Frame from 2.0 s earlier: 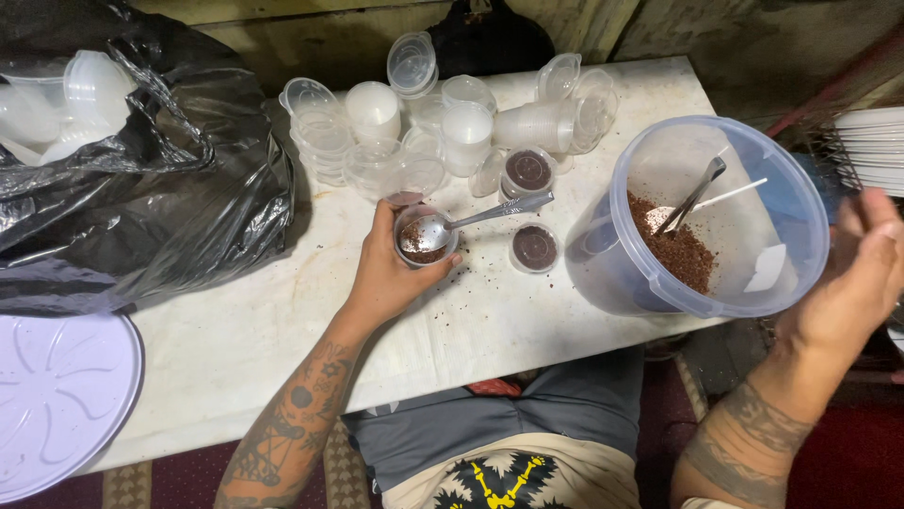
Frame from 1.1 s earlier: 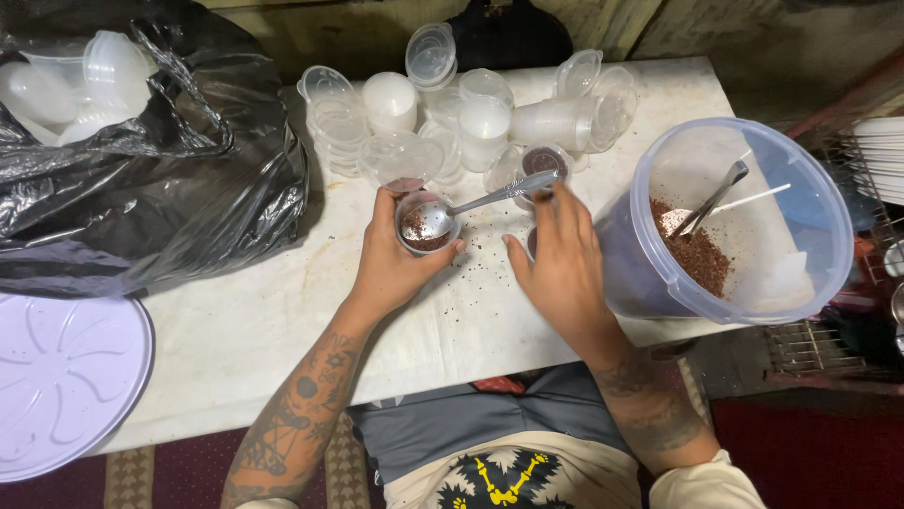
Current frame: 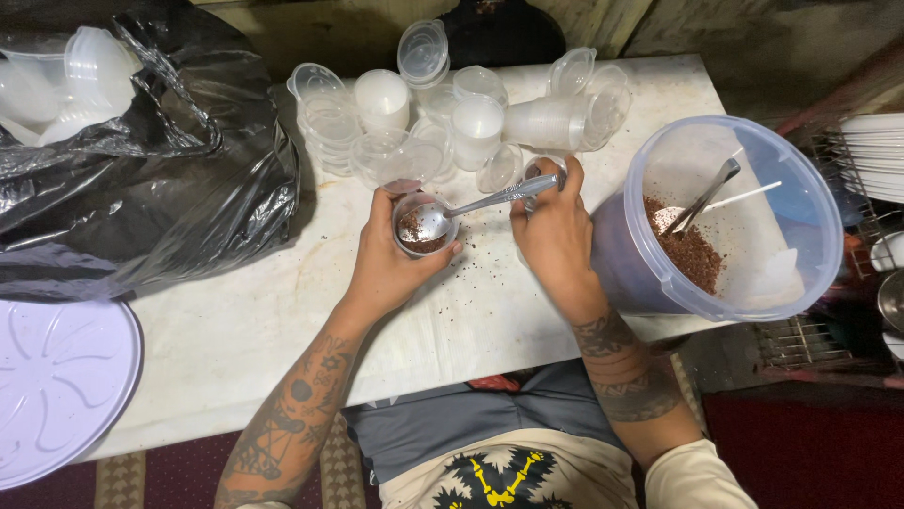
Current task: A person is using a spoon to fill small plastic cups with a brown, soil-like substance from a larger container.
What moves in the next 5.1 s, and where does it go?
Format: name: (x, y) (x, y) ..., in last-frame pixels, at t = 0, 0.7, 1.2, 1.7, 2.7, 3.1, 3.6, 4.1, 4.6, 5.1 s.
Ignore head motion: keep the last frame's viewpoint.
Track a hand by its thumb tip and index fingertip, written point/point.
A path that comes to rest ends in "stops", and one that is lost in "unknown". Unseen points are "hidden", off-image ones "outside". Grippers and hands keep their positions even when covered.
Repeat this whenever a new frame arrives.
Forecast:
metal spoon with patterned handle: (486, 202) (484, 202) (482, 201) (477, 199) (477, 229) (486, 230) (483, 210) (483, 220) (489, 217) (488, 215)
left hand: (460, 248)/(418, 185) (460, 250)/(419, 186) (458, 250)/(418, 185) (454, 247)/(412, 183) (448, 242)/(410, 184) (444, 249)/(411, 187) (448, 244)/(404, 185) (439, 249)/(415, 185) (451, 246)/(414, 186) (434, 248)/(420, 180)
right hand: (521, 210)/(541, 168) (507, 215)/(536, 178) (525, 218)/(549, 163) (495, 214)/(497, 182) (494, 236)/(474, 229) (503, 226)/(480, 226) (493, 198)/(470, 208) (496, 212)/(480, 218) (500, 207)/(483, 215) (499, 205)/(480, 214)

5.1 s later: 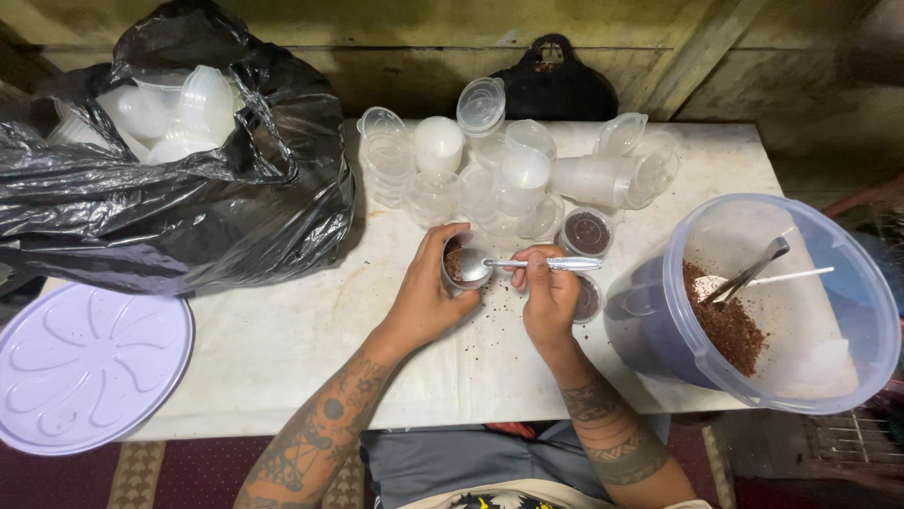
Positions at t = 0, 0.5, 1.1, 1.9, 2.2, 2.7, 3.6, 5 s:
left hand: (471, 290)/(466, 224) (469, 293)/(462, 226) (484, 288)/(465, 228) (480, 292)/(466, 235) (481, 293)/(470, 240) (492, 294)/(470, 236) stops
right hand: (539, 255)/(519, 261) (536, 251)/(519, 258) (535, 257)/(518, 262) (534, 258)/(518, 263) (538, 258)/(521, 262) (532, 256)/(515, 262) (562, 270)/(518, 263) (546, 259)/(526, 266)

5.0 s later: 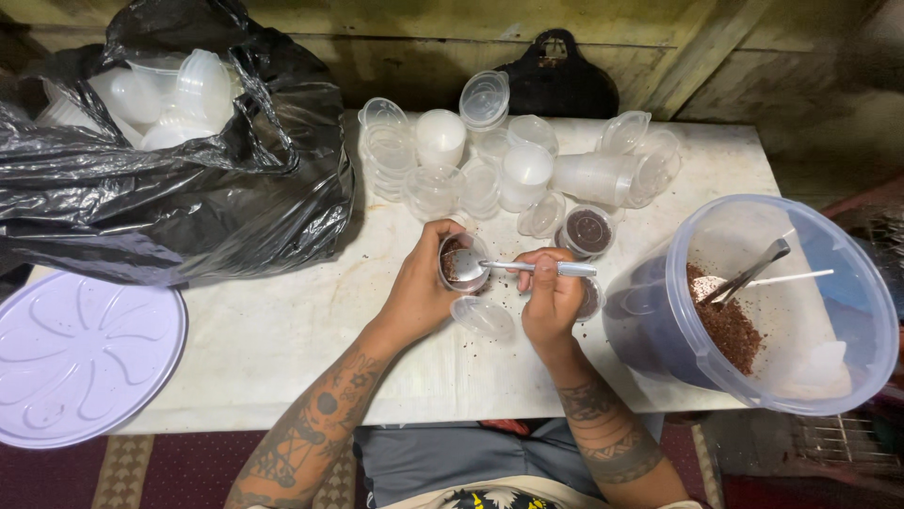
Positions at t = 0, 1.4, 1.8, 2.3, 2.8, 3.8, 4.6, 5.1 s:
small clear plastic cup with hinged lid and brown filling: (463, 263) (465, 266) (471, 261) (452, 250) (450, 249) (454, 263) stops
left hand: (489, 289)/(461, 234) (486, 289)/(470, 236) (470, 289)/(471, 223) (454, 266)/(455, 216) (459, 266)/(452, 217) (467, 285)/(455, 237) (463, 285)/(457, 218) (471, 284)/(464, 229)
right hand: (546, 256)/(526, 264) (559, 257)/(537, 262) (555, 252)/(534, 260) (529, 253)/(510, 251) (530, 257)/(508, 245) (541, 254)/(512, 252) (554, 253)/(530, 256) (554, 255)/(531, 259)

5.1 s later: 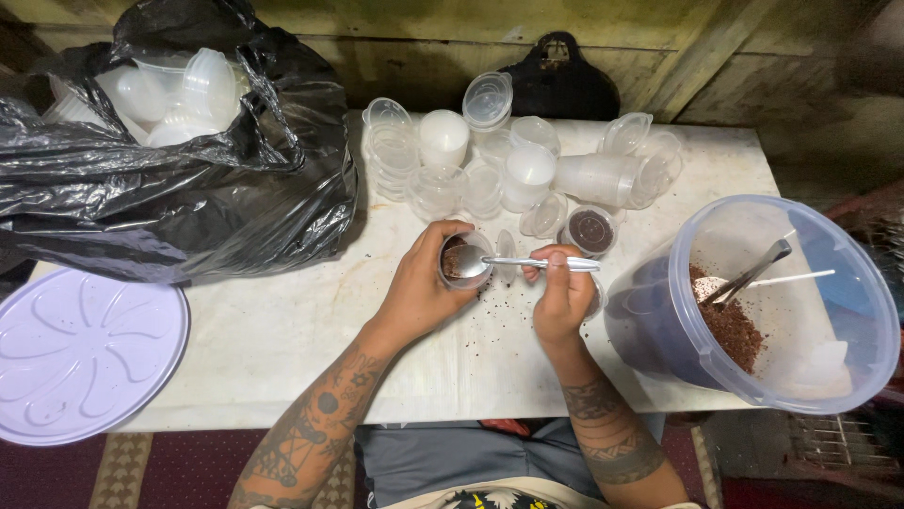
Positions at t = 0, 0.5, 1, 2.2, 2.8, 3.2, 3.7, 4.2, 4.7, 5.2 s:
left hand: (475, 284)/(469, 228) (470, 284)/(461, 220) (473, 280)/(464, 222) (467, 278)/(451, 218) (469, 277)/(464, 219) (471, 273)/(465, 223) (474, 276)/(466, 227) (477, 279)/(468, 228) (476, 290)/(481, 234) (475, 287)/(471, 230)

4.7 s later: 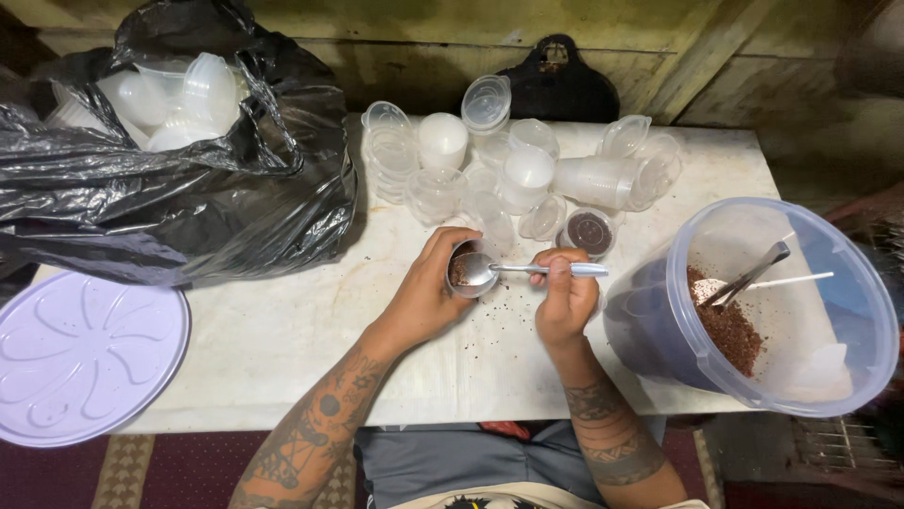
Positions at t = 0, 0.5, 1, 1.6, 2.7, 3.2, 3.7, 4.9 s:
metal spoon with patterned handle: (533, 269) (528, 267) (532, 272) (519, 265) (517, 261) (519, 263) (518, 264) (516, 255)
left hand: (474, 291)/(478, 235) (474, 289)/(469, 231) (483, 289)/(465, 235) (474, 283)/(470, 232) (479, 283)/(460, 233) (475, 281)/(465, 226) (477, 287)/(466, 235) (471, 279)/(460, 232)
right hand: (563, 261)/(543, 268) (559, 262)/(541, 266) (564, 267)/(544, 271) (548, 260)/(530, 263) (547, 254)/(528, 257) (549, 259)/(530, 262) (546, 259)/(530, 261) (539, 247)/(526, 249)

